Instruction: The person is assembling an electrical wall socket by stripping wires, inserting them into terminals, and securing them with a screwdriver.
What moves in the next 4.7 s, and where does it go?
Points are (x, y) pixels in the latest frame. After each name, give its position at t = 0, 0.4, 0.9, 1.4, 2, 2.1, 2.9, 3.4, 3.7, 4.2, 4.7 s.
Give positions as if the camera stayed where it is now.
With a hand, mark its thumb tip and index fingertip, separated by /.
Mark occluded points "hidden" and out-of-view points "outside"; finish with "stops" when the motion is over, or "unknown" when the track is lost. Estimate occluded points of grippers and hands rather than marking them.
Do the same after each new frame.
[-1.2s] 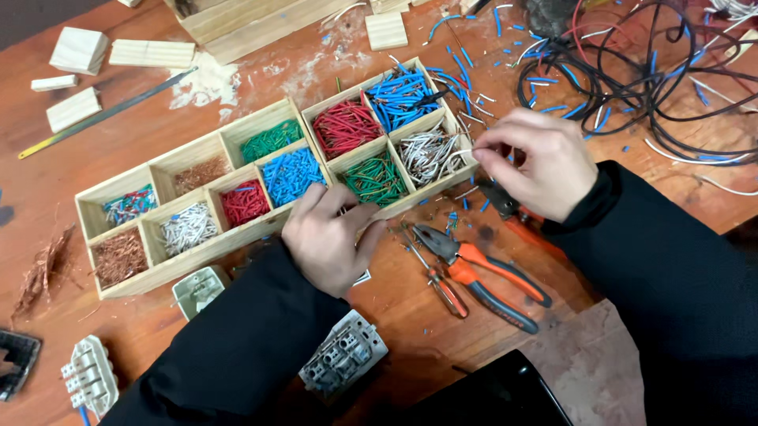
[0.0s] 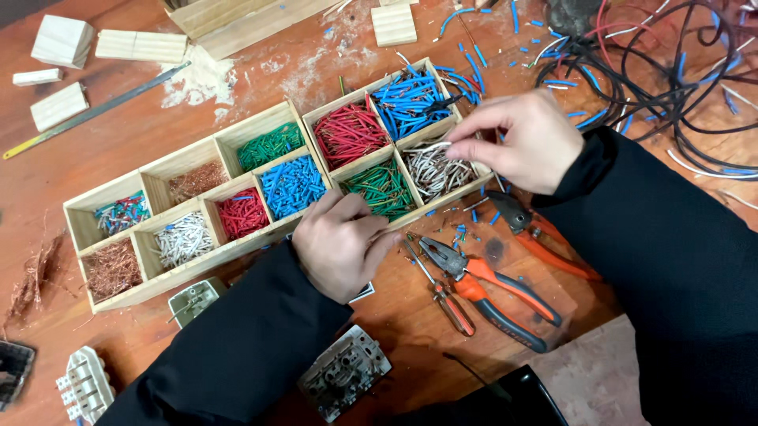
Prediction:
curved white wire piece: (437, 146) (402, 285) (366, 340) (356, 337) (357, 357) (358, 362) (351, 364) (350, 366) (356, 376) (433, 253) hidden
left hand: (396, 230)/(386, 228) (406, 301)/(404, 282) (356, 334)/(358, 338) (344, 331)/(346, 330) (363, 359)/(364, 348) (364, 363)/(363, 352) (362, 370)/(363, 360) (355, 363)/(357, 357) (358, 367)/(358, 370) (378, 292)/(374, 280) (332, 176)/(335, 191)
right hand: (449, 151)/(449, 145) (412, 297)/(411, 288) (393, 348)/(382, 335) (377, 341)/(373, 341) (378, 345)/(379, 350) (377, 351)/(379, 353) (376, 368)/(382, 365) (371, 374)/(374, 373) (380, 383)/(382, 382) (468, 256)/(472, 257) (479, 129)/(479, 128)

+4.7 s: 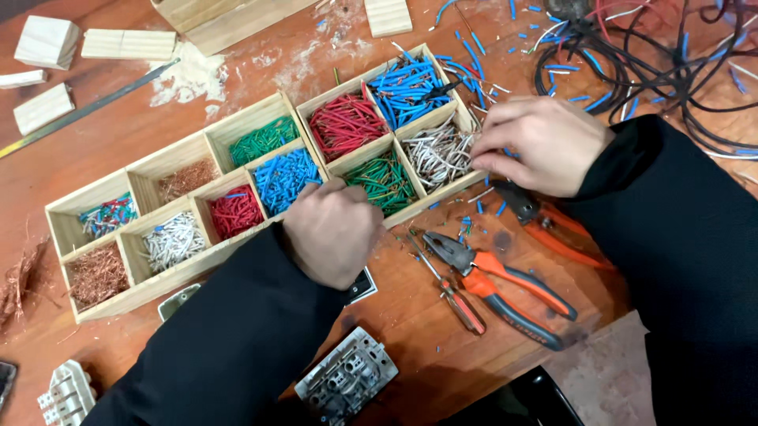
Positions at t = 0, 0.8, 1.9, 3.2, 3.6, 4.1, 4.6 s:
short white wire piece: hidden hidden hidden (426, 158) (426, 167) (405, 154) (402, 149)
left hand: (331, 198)/(333, 213) (390, 228)/(367, 240) (371, 231)/(367, 237) (398, 172)/(413, 158) (421, 171)/(428, 164) (403, 158)/(404, 144) (399, 154)/(397, 142)
right hand: (473, 153)/(474, 152) (437, 160)/(443, 161) (438, 171)/(438, 173) (428, 161)/(427, 155) (429, 170)/(432, 163) (432, 168)/(436, 163) (433, 165)/(431, 155)

